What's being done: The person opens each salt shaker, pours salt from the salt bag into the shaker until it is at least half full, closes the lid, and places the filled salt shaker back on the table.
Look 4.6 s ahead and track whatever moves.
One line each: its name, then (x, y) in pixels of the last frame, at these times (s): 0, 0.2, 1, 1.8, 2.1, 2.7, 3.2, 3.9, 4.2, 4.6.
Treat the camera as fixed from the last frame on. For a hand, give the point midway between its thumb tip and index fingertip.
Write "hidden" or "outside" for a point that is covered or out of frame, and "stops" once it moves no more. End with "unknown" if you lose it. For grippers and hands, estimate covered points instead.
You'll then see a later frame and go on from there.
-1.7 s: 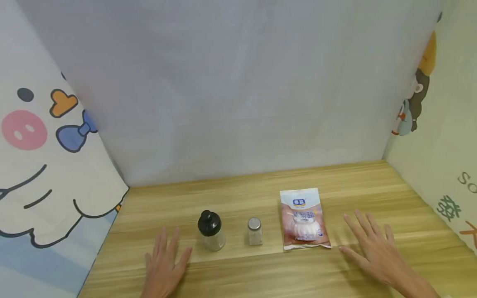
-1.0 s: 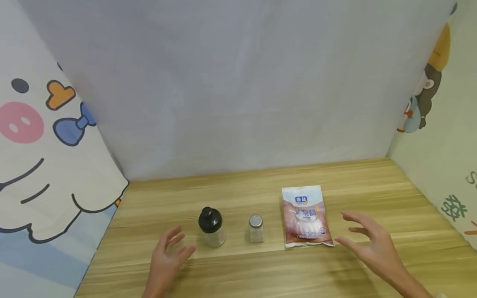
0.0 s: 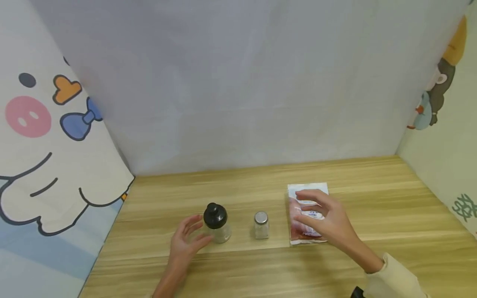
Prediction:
left hand: (205, 222) (208, 221) (212, 218) (214, 218) (215, 217) (212, 219) stops
right hand: (290, 202) (275, 199) (242, 200) (213, 209) (208, 213) (206, 212) (208, 210) stops

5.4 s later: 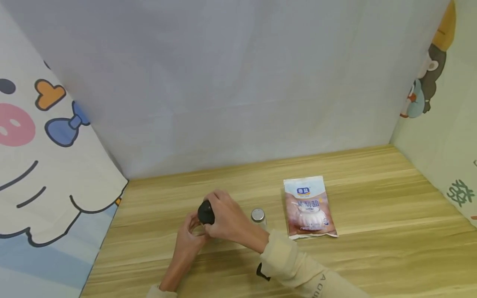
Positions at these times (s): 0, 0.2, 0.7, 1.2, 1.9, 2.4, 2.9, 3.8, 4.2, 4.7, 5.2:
black plastic shaker lid: (207, 214) (208, 214) (217, 220) (236, 231) (270, 243) (297, 250) (325, 261) (345, 279) (350, 285) stops
left hand: (208, 218) (208, 218) (210, 219) (211, 219) (212, 219) (212, 219) (211, 218) (207, 218) (207, 214) (210, 207) (229, 206)
right hand: (205, 209) (205, 210) (212, 216) (230, 227) (261, 241) (286, 246) (310, 256) (325, 275) (328, 271) (335, 234) (319, 211)

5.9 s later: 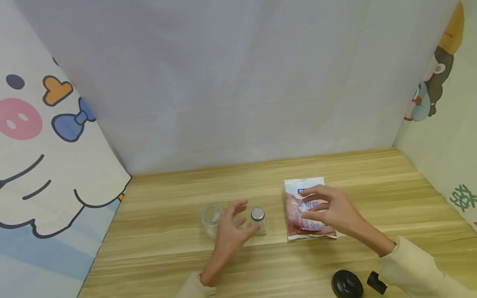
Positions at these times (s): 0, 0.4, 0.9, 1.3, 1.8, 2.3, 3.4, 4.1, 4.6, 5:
right hand: (294, 202) (273, 204) (252, 212) stops

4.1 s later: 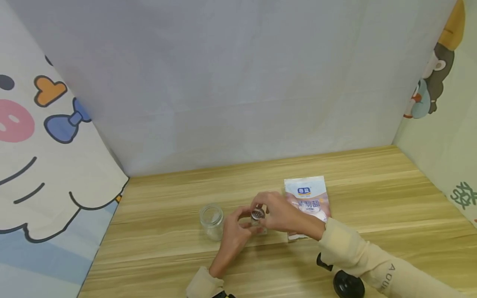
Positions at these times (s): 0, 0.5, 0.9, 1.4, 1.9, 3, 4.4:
small perforated metal shaker cap: (258, 214) (258, 214) (258, 213) (262, 211) (277, 218) (328, 244) (350, 262)
left hand: (256, 214) (255, 214) (255, 213) (255, 215) (255, 216) (259, 206) (271, 186)
right hand: (251, 212) (249, 211) (249, 211) (255, 211) (268, 218) (315, 243) (333, 228)

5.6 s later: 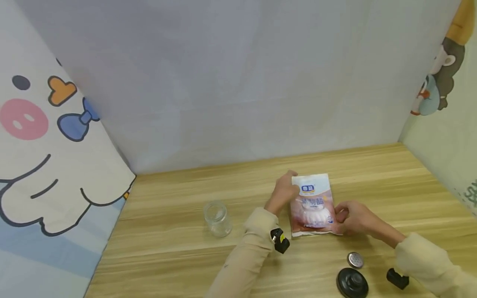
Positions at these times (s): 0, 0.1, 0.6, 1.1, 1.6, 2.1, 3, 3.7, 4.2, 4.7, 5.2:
pink and white salt bag: (313, 204) (313, 205) (314, 206) (315, 209) (313, 211) (309, 210) (295, 196) (290, 194) stops
left hand: (289, 179) (289, 180) (289, 177) (296, 184) (294, 191) (287, 190) (260, 189) (254, 193) (252, 196) stops
right hand: (326, 219) (324, 221) (326, 225) (327, 226) (325, 219) (325, 218) (324, 191) (319, 183) (318, 181) stops

